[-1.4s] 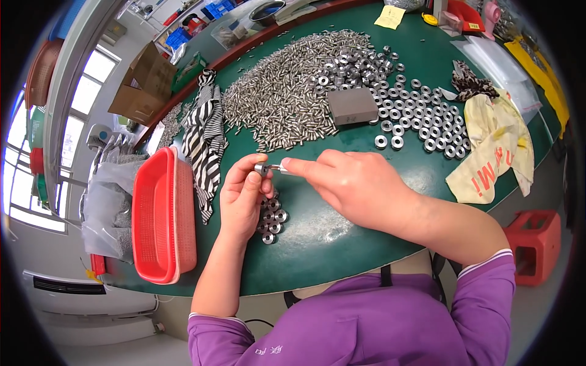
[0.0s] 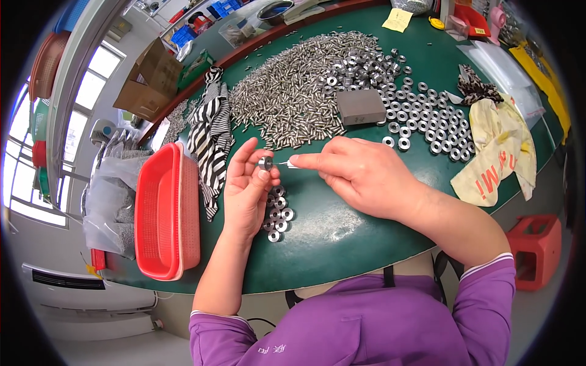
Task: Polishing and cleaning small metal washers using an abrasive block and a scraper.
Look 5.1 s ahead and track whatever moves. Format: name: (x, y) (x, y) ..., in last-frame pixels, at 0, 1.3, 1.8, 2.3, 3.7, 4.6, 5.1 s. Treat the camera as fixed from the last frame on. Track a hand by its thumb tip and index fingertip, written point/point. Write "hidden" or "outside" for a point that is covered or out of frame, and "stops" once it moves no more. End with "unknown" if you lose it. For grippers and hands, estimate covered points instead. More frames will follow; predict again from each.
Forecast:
white utility knife scraper: (295, 164) (291, 167) (311, 164) (294, 170) (311, 147) (292, 165) (297, 164)
left hand: (265, 168)/(254, 140) (264, 167)/(248, 137) (263, 166)/(270, 156) (259, 164)/(270, 156) (238, 162)/(256, 153) (250, 165)/(262, 153) (263, 166)/(263, 153)
right hand: (328, 176)/(304, 162) (326, 176)/(299, 163) (327, 179)/(305, 171) (326, 186)/(301, 173) (335, 153)/(310, 137) (331, 177)/(301, 164) (334, 187)/(306, 164)

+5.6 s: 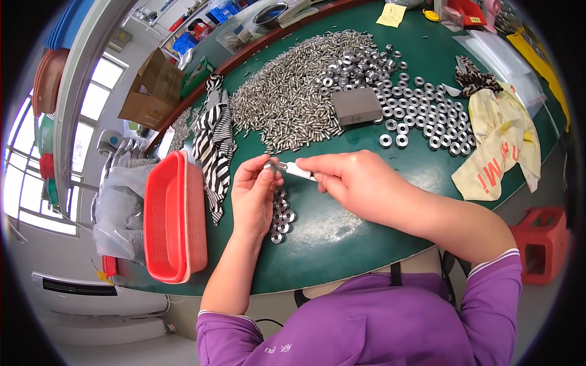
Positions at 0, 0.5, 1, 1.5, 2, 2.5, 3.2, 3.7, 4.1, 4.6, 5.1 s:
white utility knife scraper: (304, 172) (298, 162) (291, 168) (298, 169) (304, 169) (302, 166) (290, 169) (306, 168) (307, 170) (305, 165) (302, 165)
left hand: (267, 170)/(264, 157) (255, 170)/(256, 156) (255, 171)/(261, 158) (258, 170)/(266, 160) (255, 168)/(269, 163) (249, 168)/(264, 158) (259, 175)/(260, 155) (263, 173)/(266, 156) (261, 172)/(270, 157) (256, 172)/(260, 156) (260, 171)/(254, 149)
right hand: (320, 177)/(305, 166) (321, 172)/(304, 158) (325, 181)/(301, 169) (329, 182)/(306, 173) (326, 183)/(308, 177) (329, 181)/(306, 173) (327, 180)/(303, 169) (327, 182)/(309, 173) (327, 183)/(313, 178) (329, 179)/(307, 169) (331, 180)/(304, 165)

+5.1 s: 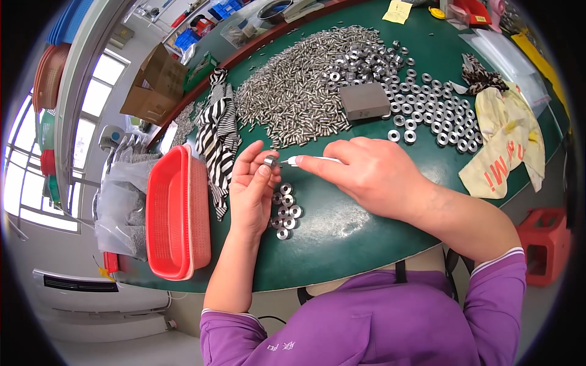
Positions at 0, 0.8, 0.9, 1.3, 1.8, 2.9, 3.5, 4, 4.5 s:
white utility knife scraper: (309, 159) (306, 168) (306, 167) (310, 157) (308, 163) (295, 162) (300, 159) (313, 167) (305, 163)
left hand: (266, 166)/(259, 143) (260, 161)/(253, 139) (252, 158)/(249, 139) (255, 163)/(260, 149) (269, 169)/(247, 142) (266, 166)/(249, 137) (268, 164)/(248, 133) (269, 164)/(250, 133) (251, 162)/(253, 139)
right hand: (339, 175)/(312, 159) (324, 171)/(304, 160) (324, 169)/(304, 159) (328, 162)/(309, 153) (330, 166)/(307, 152) (334, 174)/(305, 160) (333, 176)/(309, 159) (324, 175)/(306, 157) (326, 173)/(308, 158)

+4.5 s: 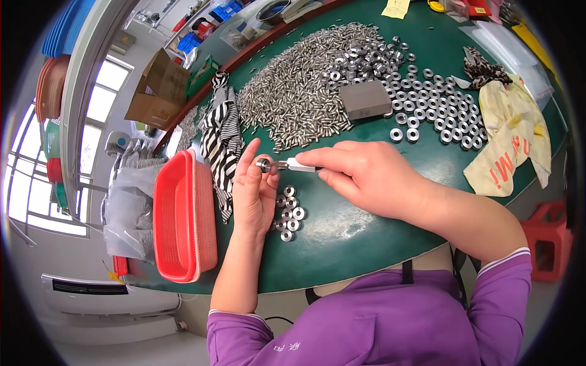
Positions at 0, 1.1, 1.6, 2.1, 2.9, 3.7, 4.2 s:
small metal washer: (264, 166) (273, 166) (269, 164) (269, 165) (276, 170) (276, 173) (271, 171)
white utility knife scraper: (306, 166) (298, 164) (313, 167) (293, 166) (315, 166) stops
left hand: (253, 165)/(256, 142) (260, 164)/(268, 154) (254, 163)/(266, 152) (252, 164)/(265, 156) (261, 164)/(273, 162) (261, 161)/(276, 171) (256, 160)/(271, 163)
right hand: (328, 174)/(309, 160) (331, 181)/(307, 164) (327, 175)/(309, 159) (329, 177)/(310, 167) (335, 180)/(309, 172) stops

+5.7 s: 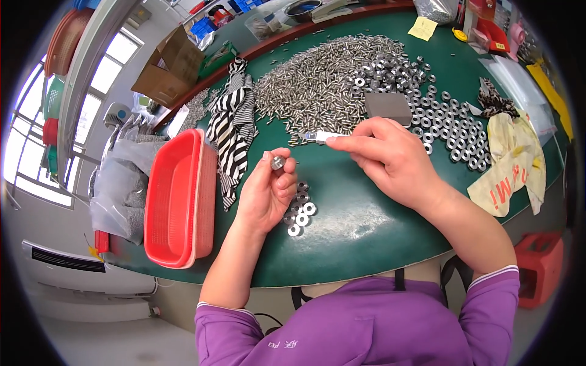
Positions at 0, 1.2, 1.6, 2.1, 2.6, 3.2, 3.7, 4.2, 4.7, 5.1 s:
small metal washer: (277, 163) (290, 161) (298, 156) (295, 156) (302, 162) (311, 169) (306, 159) stops
white utility knife scraper: (331, 137) (346, 170) (357, 173) stops
gray abrasive block: (388, 108) (388, 108) (385, 109) (352, 104) (310, 185) (322, 158) (325, 151) (307, 185) (322, 148) (320, 151)
left hand: (262, 151)/(285, 152) (271, 150)/(292, 153) (282, 153)/(297, 149) (285, 161)/(293, 149) (307, 167)/(315, 155) (303, 174)/(302, 155) (299, 168)/(301, 156) (299, 167)/(294, 157) (297, 169)/(292, 146) (296, 168)/(293, 147)
right hand: (361, 154)/(336, 142) (364, 176)/(353, 158) (384, 121)/(388, 86) (355, 134)/(344, 79) (327, 214)/(292, 164) (332, 184)/(308, 132) (333, 177)/(314, 124) (322, 207)/(290, 162) (331, 171)/(310, 123) (330, 174)/(310, 125)

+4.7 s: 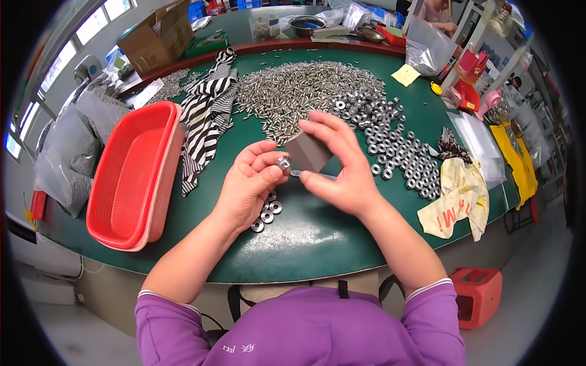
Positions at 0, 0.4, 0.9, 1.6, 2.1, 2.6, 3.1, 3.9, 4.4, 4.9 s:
gray abrasive block: (309, 151) (306, 153) (283, 189) (283, 189) (298, 163) (293, 165) (293, 170) (302, 156) (313, 145) (280, 191)
left hand: (276, 166)/(272, 144) (275, 165)/(272, 145) (276, 166)/(277, 156) (275, 163)/(270, 142) (276, 163)/(271, 142) (274, 162)/(269, 143) (274, 163)/(277, 154) (275, 165)/(272, 141) stops
right hand: (309, 174)/(306, 126) (308, 177)/(305, 128) (291, 209)/(275, 162) (294, 205)/(274, 160) (303, 186)/(293, 138) (299, 186)/(288, 141) (299, 194)/(287, 145) (304, 179)/(298, 131) (307, 174)/(331, 99) (287, 216)/(272, 164)

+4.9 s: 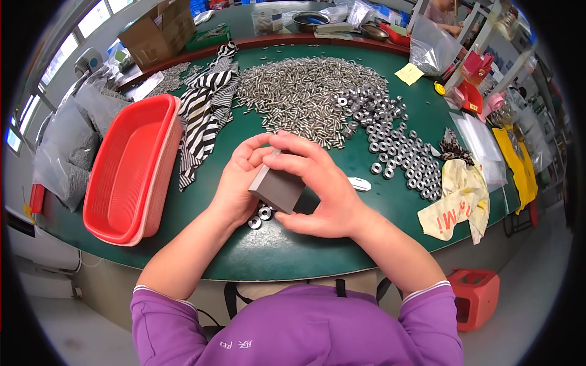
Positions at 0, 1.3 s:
gray abrasive block: (277, 187) (293, 167)
right hand: (284, 213)/(269, 160) (297, 192)/(290, 138)

